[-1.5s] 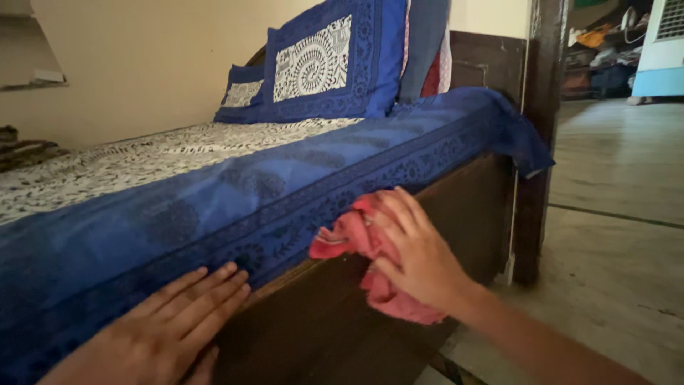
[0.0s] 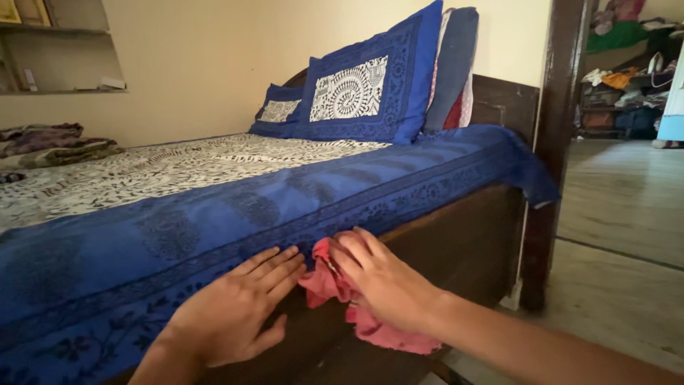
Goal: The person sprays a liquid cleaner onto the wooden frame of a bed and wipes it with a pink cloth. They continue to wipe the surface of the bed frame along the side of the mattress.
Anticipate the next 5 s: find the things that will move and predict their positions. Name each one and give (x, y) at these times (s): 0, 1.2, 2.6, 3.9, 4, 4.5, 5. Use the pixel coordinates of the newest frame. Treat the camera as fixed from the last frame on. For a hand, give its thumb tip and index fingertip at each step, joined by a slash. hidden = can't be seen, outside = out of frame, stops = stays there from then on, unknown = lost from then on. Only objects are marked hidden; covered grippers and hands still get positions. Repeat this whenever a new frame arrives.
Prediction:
pink cloth: (358, 295) (315, 331) (351, 290) (463, 314) (466, 310) (427, 272) (403, 319)
left hand: (282, 322)/(298, 265) (282, 323)/(292, 274) (278, 332)/(304, 269) (419, 258)/(430, 214) (418, 261)/(428, 218) (416, 262)/(414, 219) (420, 263)/(416, 221)
right hand: (363, 288)/(333, 247) (323, 336)/(310, 265) (350, 330)/(343, 281) (470, 299)/(489, 295) (471, 292)/(480, 288) (419, 279)/(446, 254) (398, 345)/(398, 312)

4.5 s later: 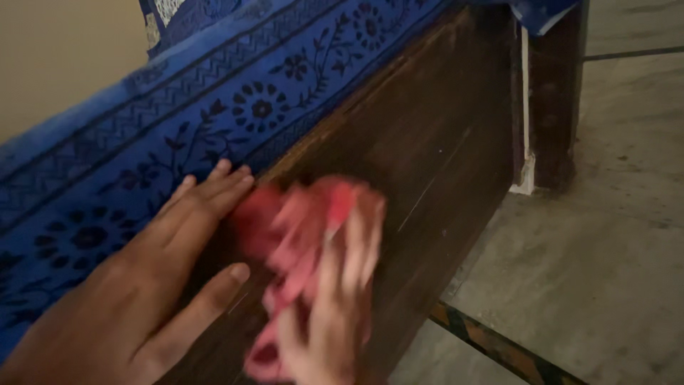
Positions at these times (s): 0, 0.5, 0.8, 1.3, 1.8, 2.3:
pink cloth: (305, 262) (304, 331) (328, 295) (399, 248) (266, 370) outside
left hand: (239, 279)/(225, 179) (251, 277)/(233, 182) (253, 272)/(239, 178) (249, 273)/(232, 175) outside/(100, 355) outside
right hand: (297, 276)/(332, 217) (311, 365)/(278, 338) (344, 321)/(343, 282) (388, 244)/(420, 217) outside/(267, 355) unknown

